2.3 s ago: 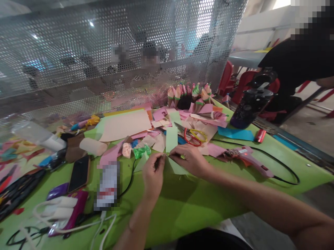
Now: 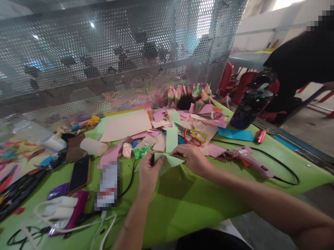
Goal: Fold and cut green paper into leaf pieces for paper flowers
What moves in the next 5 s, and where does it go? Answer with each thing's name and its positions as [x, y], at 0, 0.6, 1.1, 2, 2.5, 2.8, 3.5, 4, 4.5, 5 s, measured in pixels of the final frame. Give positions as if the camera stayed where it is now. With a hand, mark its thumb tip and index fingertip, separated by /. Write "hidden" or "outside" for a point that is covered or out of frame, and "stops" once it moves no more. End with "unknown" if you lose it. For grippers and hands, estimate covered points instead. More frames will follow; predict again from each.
folded light green paper: [168, 160] [168, 162] [162, 158] [166, 159] [168, 160] [169, 159] [162, 156] [162, 156] [168, 158] [172, 165]
left hand: [163, 156]/[162, 154] [164, 157]/[163, 156] [155, 152]/[152, 152] [161, 155]/[164, 156] [166, 157]/[168, 156] [167, 158]/[168, 161] [162, 159]/[159, 155] [165, 158]/[163, 163] [170, 160]/[170, 164] [174, 167]/[174, 171]
right hand: [172, 155]/[172, 160] [171, 155]/[172, 159] [175, 147]/[173, 146] [171, 157]/[171, 159] [172, 153]/[174, 157] [171, 155]/[172, 156] [173, 155]/[174, 155] [169, 158]/[172, 157] stops

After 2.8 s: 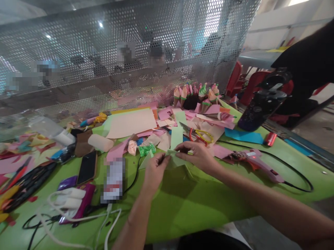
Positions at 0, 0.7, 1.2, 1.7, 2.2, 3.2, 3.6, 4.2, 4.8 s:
folded light green paper: [174, 158] [167, 155] [167, 154] [173, 156] [177, 163] [175, 162] [173, 152] [170, 151] [176, 150]
left hand: [172, 156]/[173, 159] [167, 157]/[164, 153] [170, 156]/[168, 162] [175, 159]/[175, 163] [179, 165]/[179, 169] [178, 162]/[179, 163] [169, 156]/[165, 156] [173, 158]/[171, 164] [167, 155]/[167, 157]
right hand: [176, 154]/[177, 155] [178, 153]/[179, 154] [174, 156]/[177, 156] [175, 156]/[178, 158] [175, 154]/[178, 156] [174, 158]/[179, 158] [176, 155]/[183, 154] [177, 153]/[178, 147] [176, 153]/[183, 153]

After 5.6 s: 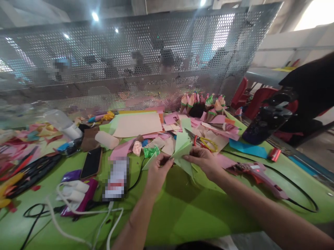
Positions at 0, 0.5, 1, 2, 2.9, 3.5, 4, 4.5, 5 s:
folded light green paper: [182, 153] [182, 158] [186, 163] [181, 162] [185, 159] [187, 162] [187, 163] stops
left hand: [174, 158]/[173, 162] [174, 159]/[174, 160] [179, 162]/[180, 164] [175, 158]/[175, 161] [174, 158]/[175, 155] [174, 157]/[175, 158] [173, 156]/[176, 161] stops
right hand: [182, 158]/[185, 158] [182, 161]/[183, 157] [182, 160]/[184, 158] [192, 143]/[191, 146] [187, 156]/[186, 154] [190, 158]/[188, 158] [191, 158]/[187, 158] [192, 159]/[187, 159] [193, 160]/[186, 160]

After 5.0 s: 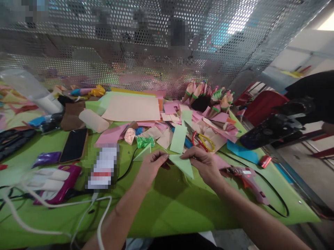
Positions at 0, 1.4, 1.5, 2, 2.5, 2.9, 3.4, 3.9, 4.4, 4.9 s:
folded light green paper: [183, 165] [175, 155] [176, 153] [177, 153] [176, 153] [176, 153] [177, 153] [180, 160] stops
left hand: [170, 155]/[170, 160] [169, 153]/[168, 158] [169, 153]/[167, 161] [167, 152]/[165, 160] [166, 150]/[165, 163] [170, 155]/[170, 153] [173, 158]/[178, 153] [176, 158]/[175, 171] [175, 158]/[178, 168] [177, 159]/[179, 167]
right hand: [190, 160]/[183, 160] [179, 160]/[187, 167] [180, 158]/[188, 166] [185, 154]/[192, 160] [183, 156]/[188, 162] [181, 158]/[187, 163] [186, 155]/[184, 153] [181, 156]/[186, 159] [181, 158]/[184, 157] [183, 160]/[181, 154]

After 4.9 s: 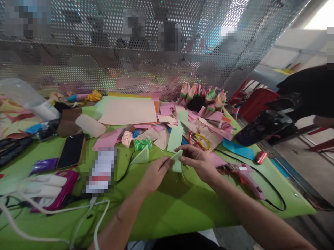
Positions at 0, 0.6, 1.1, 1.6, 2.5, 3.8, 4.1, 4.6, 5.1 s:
left hand: [174, 159]/[176, 167] [176, 161]/[177, 170] [172, 161]/[172, 169] [168, 158]/[169, 164] [174, 159]/[174, 168] [163, 154]/[163, 160] [170, 158]/[172, 157] [170, 157]/[174, 164] [170, 157]/[172, 168]
right hand: [179, 159]/[177, 154] [181, 160]/[178, 156] [179, 156]/[180, 157] [187, 148]/[186, 149] [182, 157]/[179, 153] [185, 150]/[184, 149] [182, 152]/[181, 151] [177, 158]/[178, 157] [177, 158]/[177, 156]

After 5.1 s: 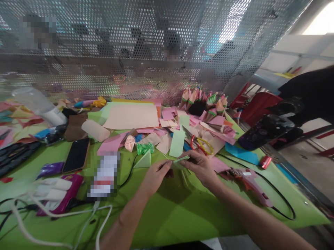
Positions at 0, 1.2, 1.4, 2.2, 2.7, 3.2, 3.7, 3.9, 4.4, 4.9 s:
folded light green paper: [180, 160] [173, 145] [171, 142] [170, 143] [173, 147] [176, 150] [180, 153] [180, 154] [180, 151] [183, 151]
pink hot glue gun: [250, 180] [250, 180] [251, 178] [246, 168] stops
left hand: [172, 162]/[175, 173] [171, 148]/[169, 156] [169, 146]/[167, 154] [169, 147]/[167, 156] [169, 149]/[169, 158] [171, 152]/[173, 158] [174, 154]/[174, 160] [174, 155]/[174, 162] stops
right hand: [179, 163]/[180, 160] [250, 177]/[248, 164] [253, 189]/[251, 172] [248, 172]/[242, 161] [201, 160]/[197, 156] [174, 157]/[187, 161] [175, 161]/[179, 160] [175, 161]/[179, 163] [175, 160]/[184, 164] [177, 160]/[179, 160]

